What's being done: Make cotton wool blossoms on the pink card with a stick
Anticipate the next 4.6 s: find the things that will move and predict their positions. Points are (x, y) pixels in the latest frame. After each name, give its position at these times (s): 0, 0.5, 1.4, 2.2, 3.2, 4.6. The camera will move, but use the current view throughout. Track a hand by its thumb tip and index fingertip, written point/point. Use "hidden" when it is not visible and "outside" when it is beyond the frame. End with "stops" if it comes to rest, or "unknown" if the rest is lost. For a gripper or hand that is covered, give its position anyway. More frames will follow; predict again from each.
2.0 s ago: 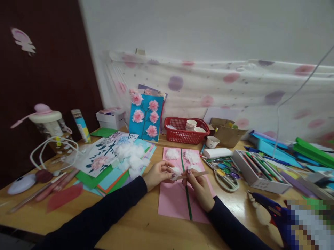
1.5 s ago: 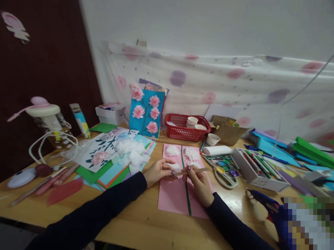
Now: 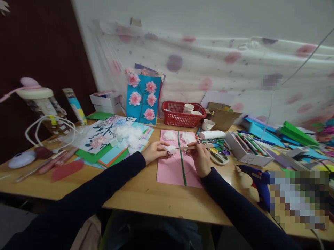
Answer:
thin brown stick tool: (194, 147) (187, 151) (186, 150) (190, 147) (189, 148) (187, 148)
left hand: (172, 153)/(168, 147) (173, 158)/(170, 150) (173, 157)/(170, 148) (171, 148)/(171, 135) (174, 150)/(181, 139) (173, 149)/(179, 139)
right hand: (197, 142)/(188, 147) (191, 144)/(184, 151) (191, 143)/(183, 150) (190, 142)/(183, 149) (189, 144)/(183, 149) (191, 141)/(185, 148)

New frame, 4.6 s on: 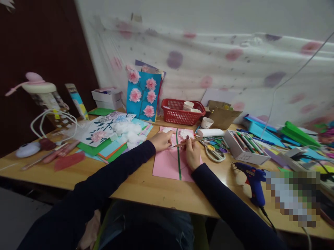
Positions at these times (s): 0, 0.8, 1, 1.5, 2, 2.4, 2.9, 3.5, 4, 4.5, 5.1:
thin brown stick tool: (184, 144) (185, 144) (184, 144) (192, 142) (191, 142) (189, 142) (189, 142) (189, 142) (183, 146) (182, 146) (188, 144)
white cotton wool tuft: hidden hidden hidden hidden hidden hidden (136, 133) (151, 133) (169, 146) stops
left hand: (170, 145)/(176, 135) (170, 145)/(175, 135) (170, 145)/(175, 134) (169, 143)/(174, 132) (141, 130)/(141, 128) (135, 136)/(136, 132) (135, 136)/(135, 134) (151, 133)/(148, 128) (168, 151)/(169, 143) stops
right hand: (188, 137)/(182, 144) (188, 137)/(182, 143) (185, 138)/(180, 144) (197, 136)/(188, 142) (195, 136)/(187, 142) (194, 136)/(186, 143) (193, 136)/(185, 142) (194, 136)/(186, 142) (188, 140)/(180, 146) (189, 139)/(181, 146) (194, 137)/(186, 144)

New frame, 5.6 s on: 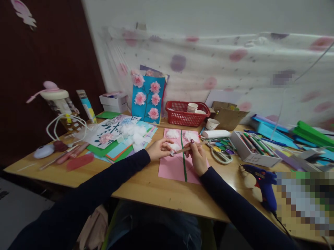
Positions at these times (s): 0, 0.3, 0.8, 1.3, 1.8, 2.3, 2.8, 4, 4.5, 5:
thin brown stick tool: (187, 148) (188, 147) (189, 146) (192, 145) (189, 146) (192, 146) (195, 146) (201, 143) (194, 143) (194, 143)
left hand: (173, 155)/(173, 144) (174, 152)/(173, 142) (168, 147)/(167, 137) (175, 148)/(179, 138) (175, 148)/(180, 138) (168, 141)/(173, 136) (180, 150)/(181, 150) (145, 120)/(149, 120) (138, 124)/(141, 118) (138, 140)/(140, 137)
right hand: (192, 141)/(185, 148) (192, 141)/(184, 147) (190, 141)/(185, 148) (194, 141)/(188, 147) (189, 142)/(184, 148) (193, 141)/(187, 148) (200, 139)/(192, 146) (199, 139)/(197, 140) (196, 139)/(194, 141) (194, 141)/(192, 142)

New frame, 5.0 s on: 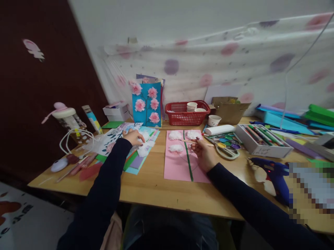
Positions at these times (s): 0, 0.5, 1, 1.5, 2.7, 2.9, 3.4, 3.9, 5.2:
thin brown stick tool: (196, 142) (195, 143) (189, 148) (188, 149) (194, 147) (190, 149) stops
white cotton wool tuft: hidden (156, 136) (174, 146) (175, 148) (175, 148) (176, 148) (175, 148) (174, 149) hidden
left hand: (142, 145)/(144, 143) (156, 136)/(153, 133) (172, 149)/(171, 140) (173, 152)/(173, 143) (173, 154)/(173, 144) (173, 156)/(174, 145) (174, 154)/(174, 145) (171, 150)/(171, 141) (179, 150)/(181, 139)
right hand: (196, 140)/(194, 141) (195, 139)/(192, 141) (189, 144)/(186, 147) (188, 144)/(185, 148) (194, 141)/(192, 145) (191, 143)/(188, 147) (191, 142)/(188, 146) (193, 140)/(189, 148) (192, 143)/(188, 149)

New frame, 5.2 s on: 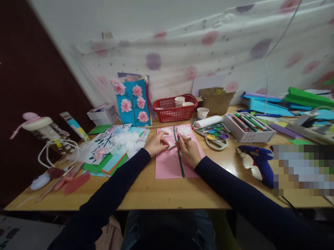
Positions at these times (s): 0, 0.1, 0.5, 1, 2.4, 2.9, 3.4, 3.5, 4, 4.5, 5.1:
white cotton wool tuft: hidden hidden hidden hidden hidden hidden hidden hidden (137, 146) (156, 144) (163, 148)
left hand: (168, 147)/(170, 136) (168, 147)/(170, 136) (168, 147)/(170, 136) (164, 141)/(165, 133) (135, 143)/(133, 143) (136, 143)/(134, 145) (136, 143)/(132, 145) (135, 144)/(133, 145) (136, 145)/(133, 146) (156, 143)/(152, 136) (162, 145)/(161, 137)
right hand: (180, 138)/(177, 146) (179, 139)/(177, 145) (178, 139)/(177, 146) (179, 137)/(178, 144) (187, 131)/(182, 140) (186, 132)/(182, 140) (186, 132)/(182, 140) (186, 132)/(182, 141) (186, 132)/(182, 140) (184, 134)/(179, 142) (183, 134)/(180, 142)

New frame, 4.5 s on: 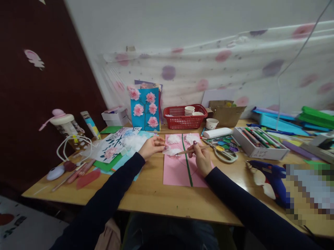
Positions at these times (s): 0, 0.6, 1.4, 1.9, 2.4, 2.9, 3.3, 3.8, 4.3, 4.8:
white cotton wool tuft: (166, 149) (173, 154) (174, 155) (176, 155) stops
left hand: (167, 148)/(163, 141) (173, 151)/(171, 143) (175, 156)/(174, 149) (174, 153)/(171, 147) (175, 156)/(173, 150) (176, 155)/(172, 149) (177, 160)/(173, 149) (178, 161)/(176, 151) (173, 157)/(171, 148) (172, 155)/(172, 144)
right hand: (195, 143)/(189, 150) (194, 142)/(189, 150) (193, 144)/(189, 151) (191, 145)/(187, 152) (192, 144)/(189, 151) (193, 143)/(190, 150) (197, 142)/(194, 150) (194, 144)/(191, 152) (194, 143)/(189, 151) (188, 145)/(187, 153)

